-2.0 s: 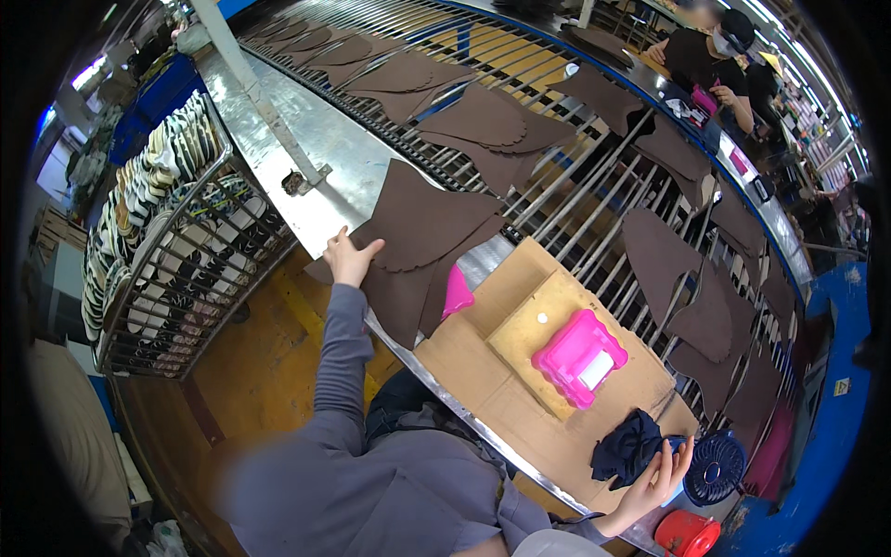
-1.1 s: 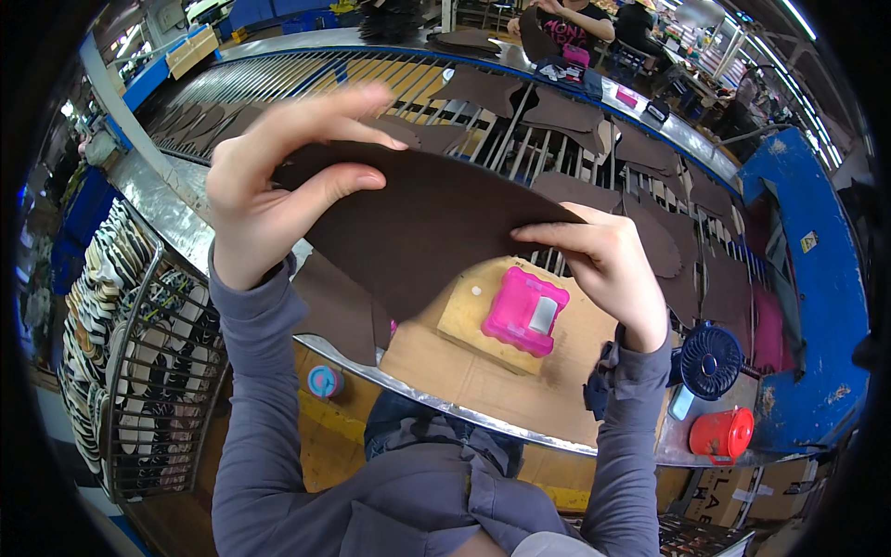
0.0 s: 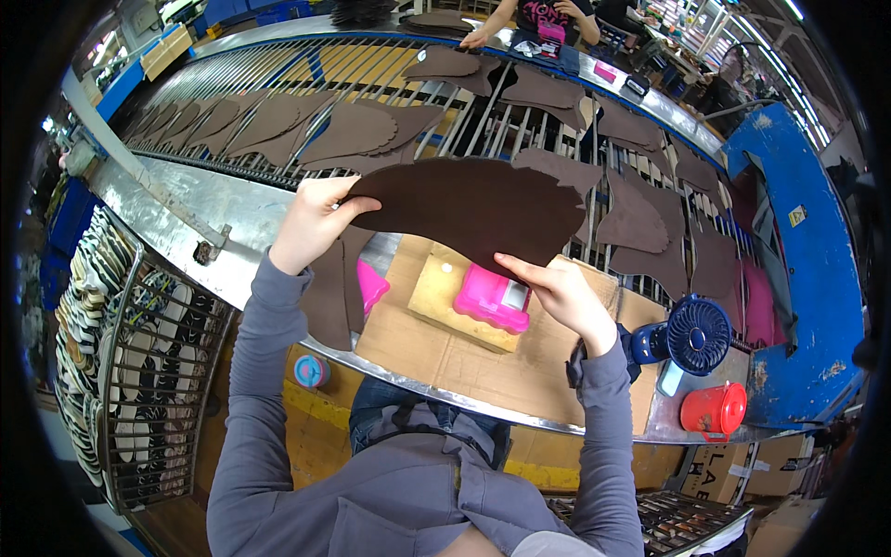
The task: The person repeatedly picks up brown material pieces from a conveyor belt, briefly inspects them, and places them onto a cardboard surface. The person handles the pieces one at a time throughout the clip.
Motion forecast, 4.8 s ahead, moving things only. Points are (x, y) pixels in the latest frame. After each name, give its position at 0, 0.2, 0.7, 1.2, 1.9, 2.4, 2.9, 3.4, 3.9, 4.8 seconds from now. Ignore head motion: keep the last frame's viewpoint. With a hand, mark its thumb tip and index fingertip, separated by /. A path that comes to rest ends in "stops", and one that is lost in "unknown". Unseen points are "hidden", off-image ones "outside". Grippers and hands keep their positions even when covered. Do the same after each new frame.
brown scalloped material piece: (473, 205) (505, 228) (591, 305) (656, 296) (549, 197) (586, 209) stops
brown scalloped material piece: (324, 295) (324, 295) (324, 295) (324, 295) (324, 295) (324, 295) (300, 288) (263, 216) (468, 170) (535, 250)
left hand: (370, 204)/(376, 191) (398, 216)/(406, 203) (518, 265)/(529, 252) (595, 264)/(611, 251) (502, 196)/(506, 187) (327, 208)/(319, 199) (288, 318)/(254, 298) (210, 245)/(216, 224) (354, 189)/(362, 169) (424, 221)/(440, 207)
right hand: (532, 279)/(499, 255) (554, 295)/(523, 270) (581, 346)/(573, 328) (700, 359)/(697, 338) (584, 245)/(582, 231) (648, 279)/(644, 269) (614, 311)/(610, 300) (492, 338)/(481, 307) (527, 275)/(511, 251) (560, 313)/(549, 295)

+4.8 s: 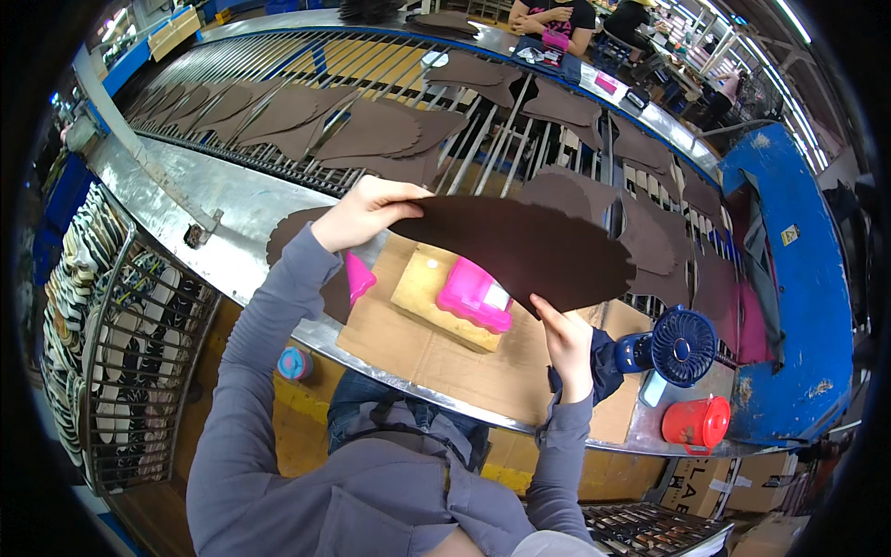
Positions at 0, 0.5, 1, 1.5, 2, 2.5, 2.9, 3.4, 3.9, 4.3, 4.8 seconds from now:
brown scalloped material piece: (522, 248) (576, 319) (634, 310) (444, 181) (497, 241) (587, 275) (596, 233) (539, 223) (523, 271) (579, 294) (602, 209)
left hand: (415, 214)/(431, 202) (495, 263)/(520, 260) (530, 262)/(551, 254) (342, 203)/(350, 190) (391, 222)/(403, 208) (475, 242)/(495, 222) (512, 216)/(529, 193) (428, 209)/(441, 189) (420, 239)/(438, 230) (490, 251)/(517, 241) (539, 192)/(555, 187)
right hand: (545, 317)/(535, 298) (567, 363)/(564, 348) (653, 370)/(655, 356) (517, 285)/(503, 255) (546, 319)/(534, 290) (592, 361)/(602, 333) (659, 344)/(662, 294) (563, 320)/(565, 295) (556, 326)/(549, 306) (581, 349)/(586, 332) (657, 265)/(654, 246)

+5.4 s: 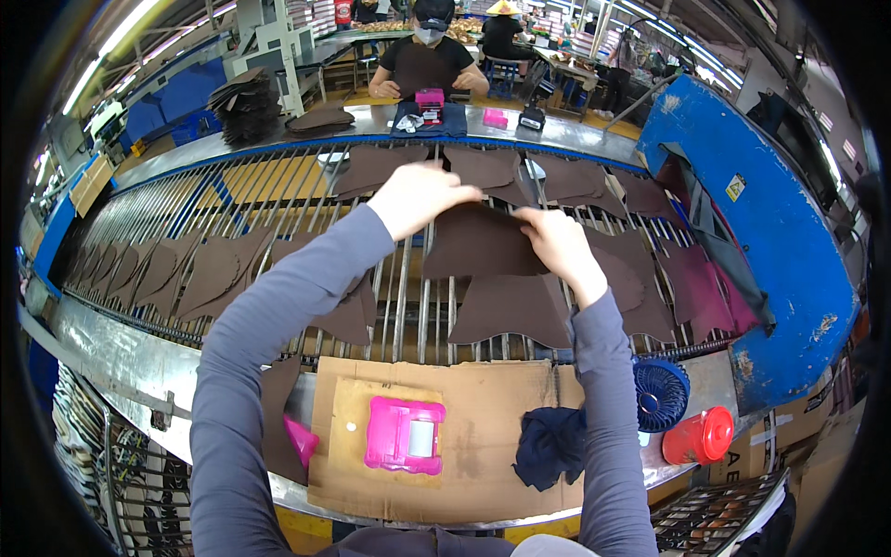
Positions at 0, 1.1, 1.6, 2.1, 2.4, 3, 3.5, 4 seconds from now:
brown scalloped material piece: (483, 242) (524, 257) stops
brown scalloped material piece: (280, 415) (265, 411) (264, 403) (236, 406) (217, 381) (339, 376) (323, 345) (333, 353)
left hand: (444, 203)/(478, 193) (252, 444)/(223, 423) (245, 433)/(233, 424) (200, 431)/(187, 425) (169, 411)/(155, 397) (249, 381)/(214, 307) (266, 404)/(265, 390) (262, 395)/(258, 382)
right hand: (528, 232)/(519, 204) (532, 280)/(531, 263) (485, 446)/(456, 416) (487, 458)/(482, 428) (441, 487)/(452, 466) (471, 451)/(430, 438) (433, 423)/(378, 406) (438, 429)/(388, 414)

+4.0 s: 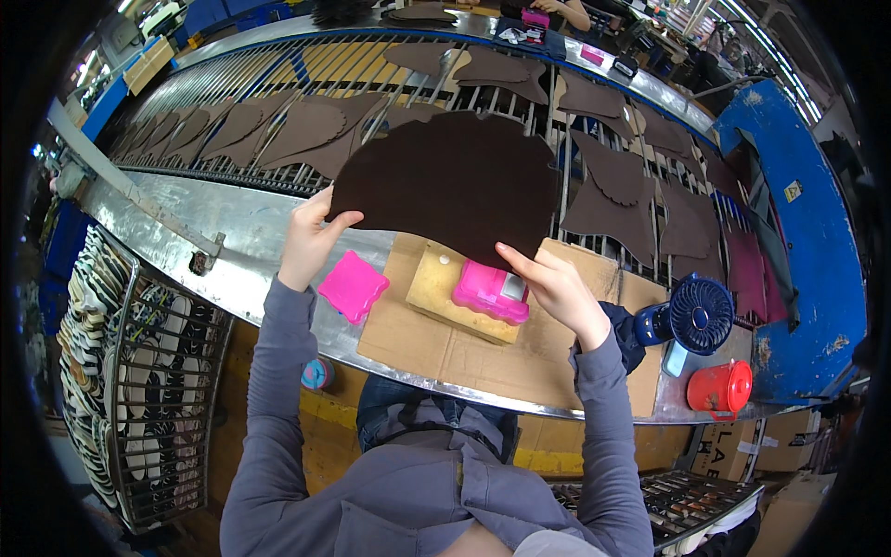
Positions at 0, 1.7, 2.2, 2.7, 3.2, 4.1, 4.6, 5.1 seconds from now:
brown scalloped material piece: (450, 181) (636, 126) (595, 180) (613, 187) stops
brown scalloped material piece: (427, 131) (427, 131) (427, 131) (445, 144) (456, 147) (490, 156) (304, 176) (284, 280)
brown scalloped material piece: (483, 131) (483, 131) (483, 131) (506, 139) (510, 135) (530, 134) (316, 90) (289, 253)
brown scalloped material piece: (453, 174) (453, 174) (453, 174) (486, 194) (490, 198) (521, 198) (387, 162) (317, 310)
left hand: (357, 214)/(356, 201) (470, 87)/(472, 55) (268, 223)/(266, 211) (412, 168)/(396, 160) (443, 171)/(414, 158) (471, 157)/(461, 145) (293, 205)/(291, 203) (267, 319)/(263, 317)
right hand: (531, 278)/(499, 244) (660, 171)/(668, 138) (590, 205)/(609, 195) (611, 207)/(625, 205) (648, 303)/(653, 289) (634, 328)/(638, 317) (637, 333)/(636, 337) (643, 314)/(637, 313)

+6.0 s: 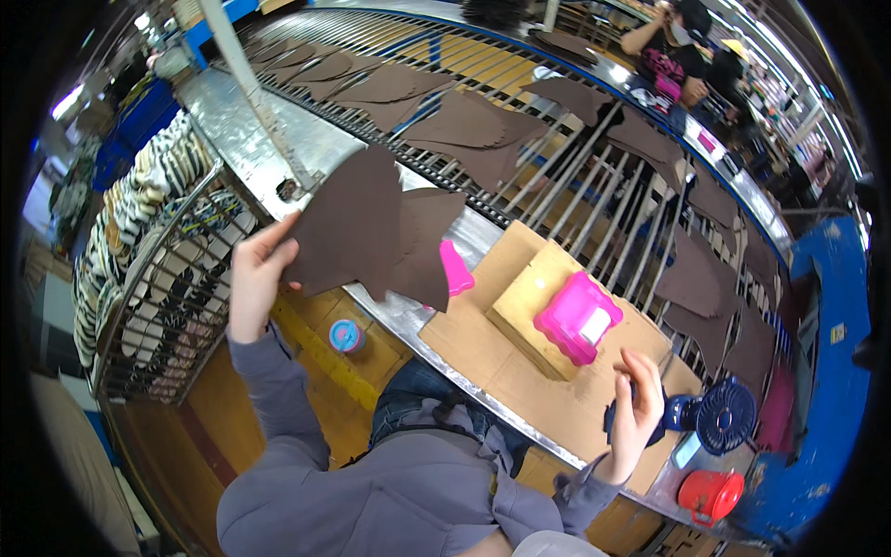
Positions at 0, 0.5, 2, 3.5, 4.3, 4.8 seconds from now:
brown scalloped material piece: (348, 223) (628, 161) (615, 314) (665, 225) (656, 243) (656, 243)
brown scalloped material piece: (427, 223) (427, 223) (427, 223) (427, 223) (427, 223) (378, 226)
left hand: (292, 244)/(296, 212) (479, 175)/(481, 127) (551, 255)/(557, 243) (627, 196)/(633, 185) (569, 175)/(575, 165) (362, 269)/(330, 242)
right hand: (619, 379)/(623, 359) (656, 302)/(660, 275) (616, 378)/(621, 364) (744, 283)/(746, 249) (678, 452)/(688, 437) (680, 418)/(684, 403)

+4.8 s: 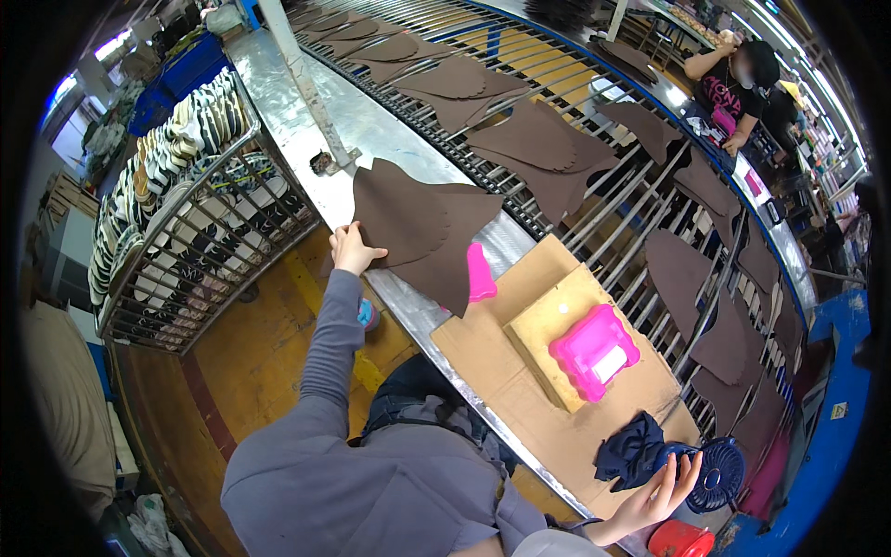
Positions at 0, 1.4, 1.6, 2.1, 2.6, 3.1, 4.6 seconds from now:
brown scalloped material piece: (406, 216) (649, 247) (624, 245) (641, 330) (681, 431) (742, 310) (675, 305)
brown scalloped material piece: (443, 265) (443, 265) (443, 265) (443, 265) (443, 265) (443, 265) (433, 226)
left hand: (384, 255)/(355, 222) (507, 196)/(517, 178) (501, 198)/(509, 181) (555, 256)/(566, 243) (623, 361)/(633, 354) (670, 281)/(675, 270) (398, 227)/(396, 215)
right hand: (669, 469)/(676, 456) (623, 351)/(637, 327) (619, 349)/(622, 328) (628, 399)/(635, 389) (645, 473)/(657, 464) (733, 390)/(743, 373) (641, 426)/(651, 407)

